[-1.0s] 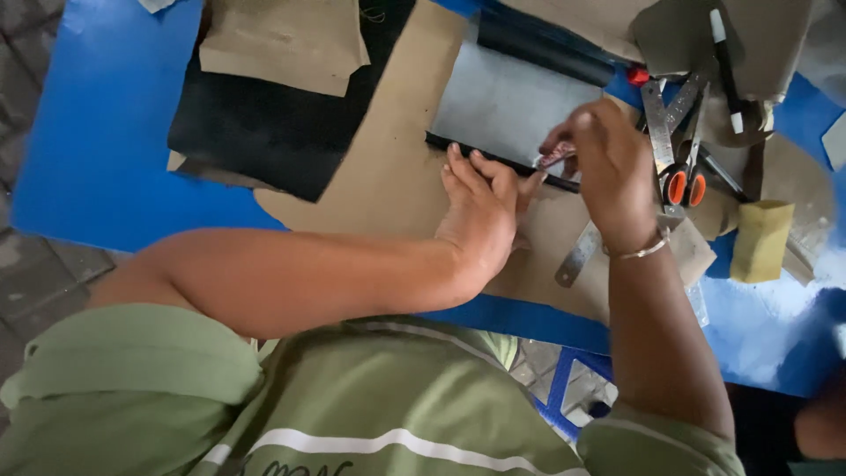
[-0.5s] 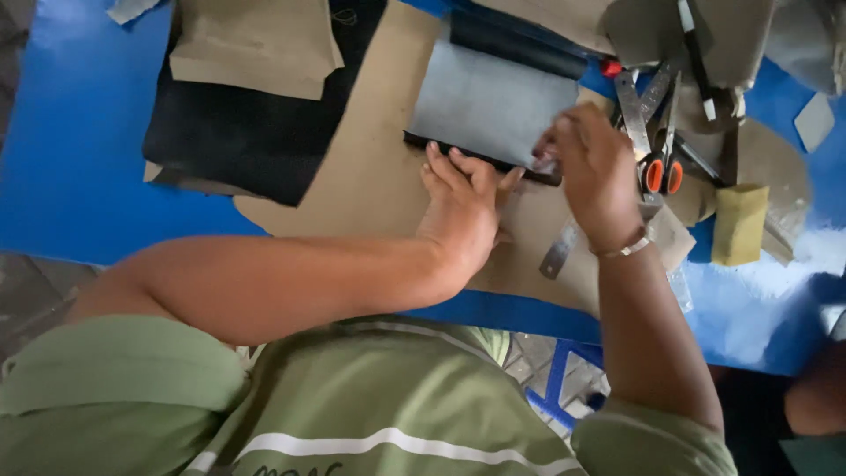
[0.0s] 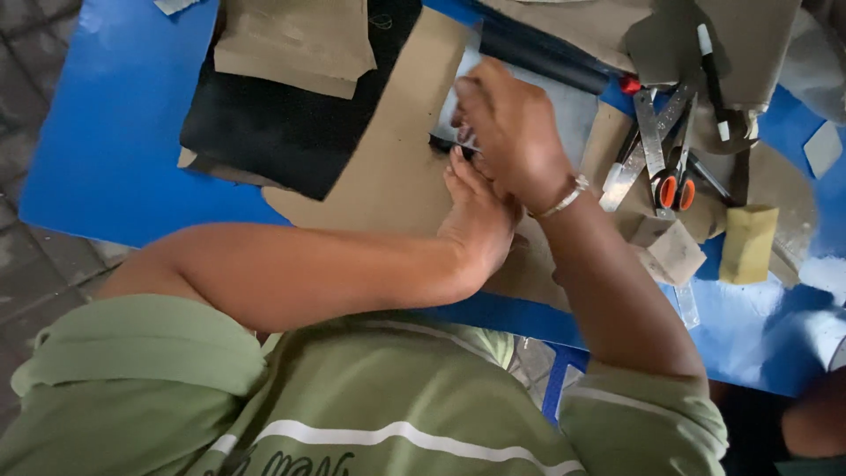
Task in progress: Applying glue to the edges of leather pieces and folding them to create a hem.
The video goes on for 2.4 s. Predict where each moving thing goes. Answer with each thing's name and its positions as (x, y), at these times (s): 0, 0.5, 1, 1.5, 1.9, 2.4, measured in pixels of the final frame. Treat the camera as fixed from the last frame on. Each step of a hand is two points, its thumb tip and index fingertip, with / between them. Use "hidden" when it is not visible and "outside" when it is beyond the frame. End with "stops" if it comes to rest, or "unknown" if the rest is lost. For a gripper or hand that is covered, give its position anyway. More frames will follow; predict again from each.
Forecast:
black leather piece with grey underside: (522, 95) (523, 98) (532, 104) (535, 104) stops
left hand: (497, 210)/(500, 172) (509, 248)/(493, 165) (497, 249)/(523, 170) (495, 245)/(516, 165) (485, 189)/(502, 155) (466, 157)/(475, 162)
right hand: (460, 84)/(464, 107) (523, 179)/(520, 165) (524, 189)/(525, 166) (529, 181)/(535, 169) (536, 177)/(542, 168) (541, 186)/(544, 178)

